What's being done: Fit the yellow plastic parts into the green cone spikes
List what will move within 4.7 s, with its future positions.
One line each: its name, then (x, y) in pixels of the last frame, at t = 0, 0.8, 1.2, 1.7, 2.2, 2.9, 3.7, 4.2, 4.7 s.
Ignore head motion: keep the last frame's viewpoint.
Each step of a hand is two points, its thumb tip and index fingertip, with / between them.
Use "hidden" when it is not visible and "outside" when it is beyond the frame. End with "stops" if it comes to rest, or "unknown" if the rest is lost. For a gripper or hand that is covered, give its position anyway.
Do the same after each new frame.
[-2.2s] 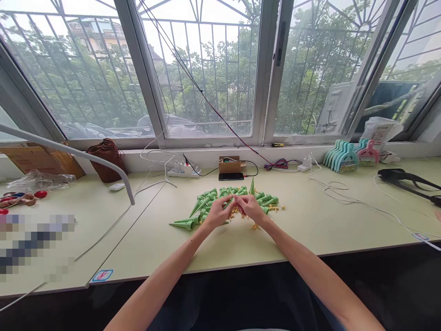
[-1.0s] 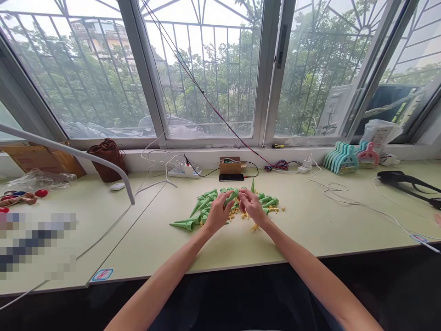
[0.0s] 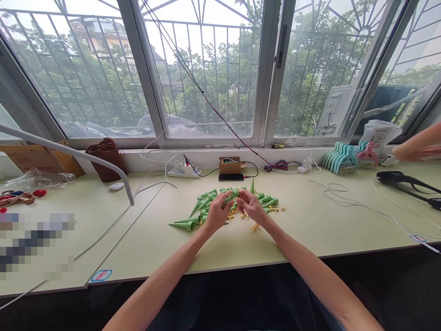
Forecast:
green cone spike: (230, 198) (230, 198) (228, 201) (228, 202) (228, 203) (227, 203) (233, 218) (233, 223) (233, 223)
left hand: (233, 201)/(234, 192) (232, 201)/(234, 193) (233, 200)/(234, 195) (233, 197)/(237, 199) (234, 198)/(237, 201) (237, 203)/(235, 199) (235, 210)/(237, 207) (236, 212)/(236, 210) (236, 207)/(235, 210)
right hand: (237, 199)/(236, 197) (237, 199)/(237, 198) (236, 198)/(237, 199) (235, 197)/(238, 202) (235, 197)/(238, 202) (235, 198)/(237, 203) (241, 196)/(242, 201) (240, 204)/(241, 207) (241, 211)/(241, 211)

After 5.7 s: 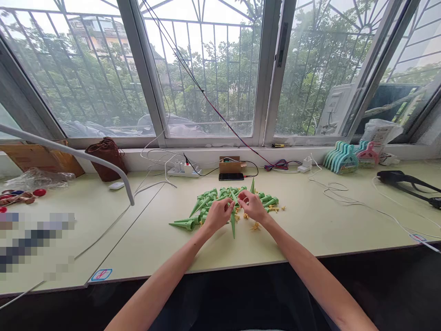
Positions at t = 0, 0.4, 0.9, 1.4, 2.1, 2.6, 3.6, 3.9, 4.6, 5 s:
green cone spike: (233, 221) (233, 220) (233, 221) (233, 221) (233, 220) (233, 220) (233, 223) (232, 222) (231, 211) (231, 211)
left hand: (234, 203)/(234, 208) (234, 205)/(235, 206) (235, 206)/(236, 208) (235, 203)/(236, 209) (234, 202)/(235, 208) (234, 203)/(235, 205) (236, 213)/(237, 207) (234, 210)/(237, 206) (231, 200)/(233, 199) (230, 200)/(234, 200)

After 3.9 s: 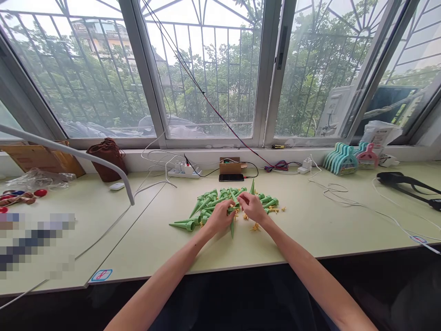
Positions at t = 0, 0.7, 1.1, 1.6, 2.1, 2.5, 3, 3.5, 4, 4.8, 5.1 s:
green cone spike: (232, 223) (231, 212) stops
left hand: (234, 211)/(237, 207) (231, 201)/(233, 200) (231, 201)/(234, 201) (231, 201)/(234, 201) (231, 201)/(234, 202) (232, 202)/(234, 202) (231, 201)/(234, 201) (232, 202)/(234, 201) (236, 206)/(235, 201) stops

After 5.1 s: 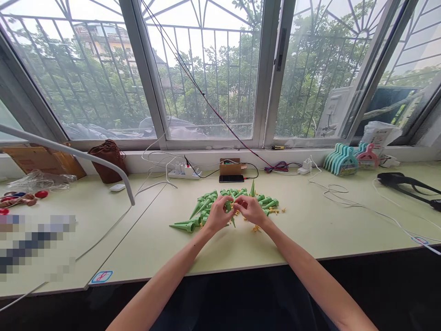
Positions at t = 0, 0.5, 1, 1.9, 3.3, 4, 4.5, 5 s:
right hand: (234, 205)/(234, 206) (234, 202)/(240, 211) (234, 206)/(235, 207) (234, 202)/(242, 211) (234, 205)/(237, 209) (233, 205)/(238, 210) (233, 205)/(237, 211) (234, 207)/(235, 206)

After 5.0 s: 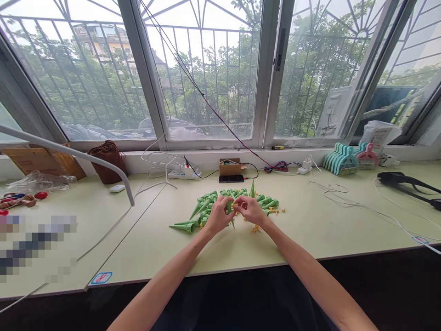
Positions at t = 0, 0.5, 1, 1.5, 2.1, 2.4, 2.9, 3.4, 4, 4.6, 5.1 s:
right hand: (234, 207)/(235, 206) (234, 205)/(238, 209) (234, 201)/(245, 212) (234, 204)/(238, 210) (234, 205)/(237, 209) (233, 205)/(238, 209) (234, 205)/(239, 212) (234, 206)/(238, 210) (234, 206)/(236, 210) (233, 206)/(237, 210) (234, 204)/(242, 213)

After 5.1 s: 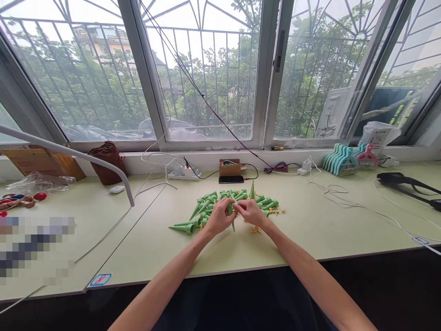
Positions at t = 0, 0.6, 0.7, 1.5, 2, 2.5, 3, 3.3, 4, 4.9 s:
green cone spike: (231, 212) (231, 212) (231, 212) (231, 212) (232, 213) (231, 212) (231, 212) (231, 212) (231, 212) (221, 204)
left hand: (234, 211)/(236, 206) (234, 212)/(235, 204) (234, 212)/(235, 204) (234, 212)/(235, 204) (236, 213)/(236, 205) (234, 211)/(235, 204) (235, 212)/(235, 204) (235, 213)/(236, 204) (234, 213)/(236, 205) (232, 200)/(226, 197)
right hand: (234, 205)/(242, 214) (234, 207)/(238, 212) (234, 207)/(238, 212) (234, 208)/(239, 213) (235, 203)/(244, 213) (235, 207)/(239, 213) (236, 206)/(243, 213) (235, 206)/(243, 213) (235, 205)/(242, 213) (233, 208)/(234, 207)

